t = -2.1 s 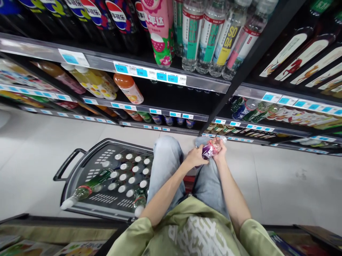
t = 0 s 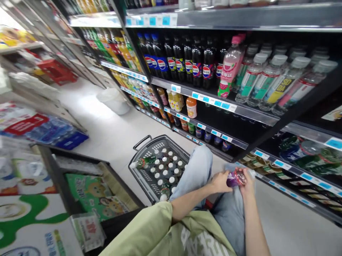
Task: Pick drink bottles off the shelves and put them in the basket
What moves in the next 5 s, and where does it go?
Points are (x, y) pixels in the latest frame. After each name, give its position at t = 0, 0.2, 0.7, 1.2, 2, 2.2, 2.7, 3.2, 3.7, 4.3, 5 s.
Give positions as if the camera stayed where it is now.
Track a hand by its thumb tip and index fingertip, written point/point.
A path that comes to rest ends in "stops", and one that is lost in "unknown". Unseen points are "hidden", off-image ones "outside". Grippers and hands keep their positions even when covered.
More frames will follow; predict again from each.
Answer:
purple drink bottle with white cap: (236, 178) (236, 175) (215, 182) (208, 188) (165, 173) (155, 167) (145, 181) (147, 184) (151, 186) (156, 194) (156, 192)
left hand: (233, 192)/(231, 176) (235, 193)/(232, 174) (216, 188)/(213, 172) (200, 194)/(193, 185) (153, 163)/(146, 168) (154, 164)/(147, 167) (149, 180)/(145, 179) (146, 187)/(145, 183) (150, 193)/(152, 187) (154, 202)/(158, 193) (152, 206)/(158, 192)
right hand: (243, 169)/(244, 169) (242, 177)/(239, 169) (216, 194)/(215, 182) (214, 195)/(213, 181) (226, 176)/(224, 174) stops

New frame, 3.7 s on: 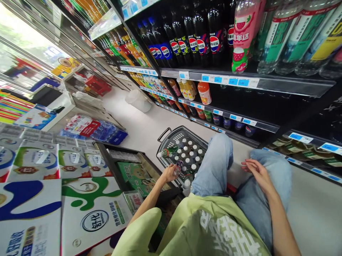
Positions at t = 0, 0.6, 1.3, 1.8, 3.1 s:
purple drink bottle with white cap: (177, 169) (183, 176) (183, 175) (184, 182) (184, 182)
left hand: (175, 177)/(176, 171) (180, 184)/(182, 176) (178, 187)/(181, 176) (208, 148)/(209, 146) (254, 153)/(259, 152)
right hand: (247, 163)/(245, 162) (246, 163)/(244, 161) (246, 163)/(245, 161) (245, 161)/(243, 159) (233, 157)/(235, 157)

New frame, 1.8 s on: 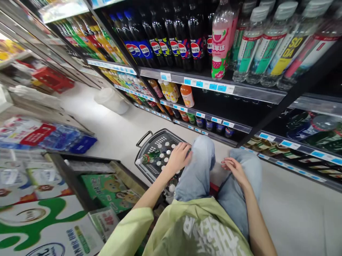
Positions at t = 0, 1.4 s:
left hand: (192, 152)/(192, 149) (233, 153)/(237, 152)
right hand: (226, 161)/(224, 160) (215, 159)/(217, 159)

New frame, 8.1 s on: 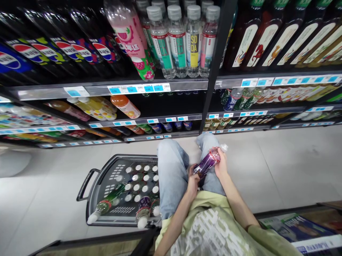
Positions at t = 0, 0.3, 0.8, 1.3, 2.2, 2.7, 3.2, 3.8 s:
left hand: (198, 178)/(197, 165) (197, 177)/(196, 165) (196, 173)/(199, 168) (194, 165)/(202, 175) (192, 165)/(199, 177) (192, 165)/(199, 177) unknown

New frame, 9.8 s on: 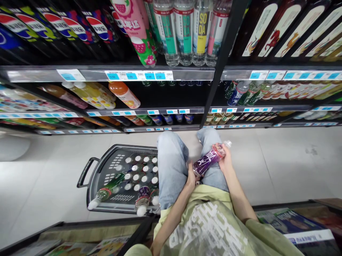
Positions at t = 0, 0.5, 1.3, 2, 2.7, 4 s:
left hand: (192, 158)/(199, 170) (194, 158)/(199, 168) (209, 174)/(201, 160) (201, 164)/(201, 164) (196, 162)/(200, 168) (203, 165)/(201, 163)

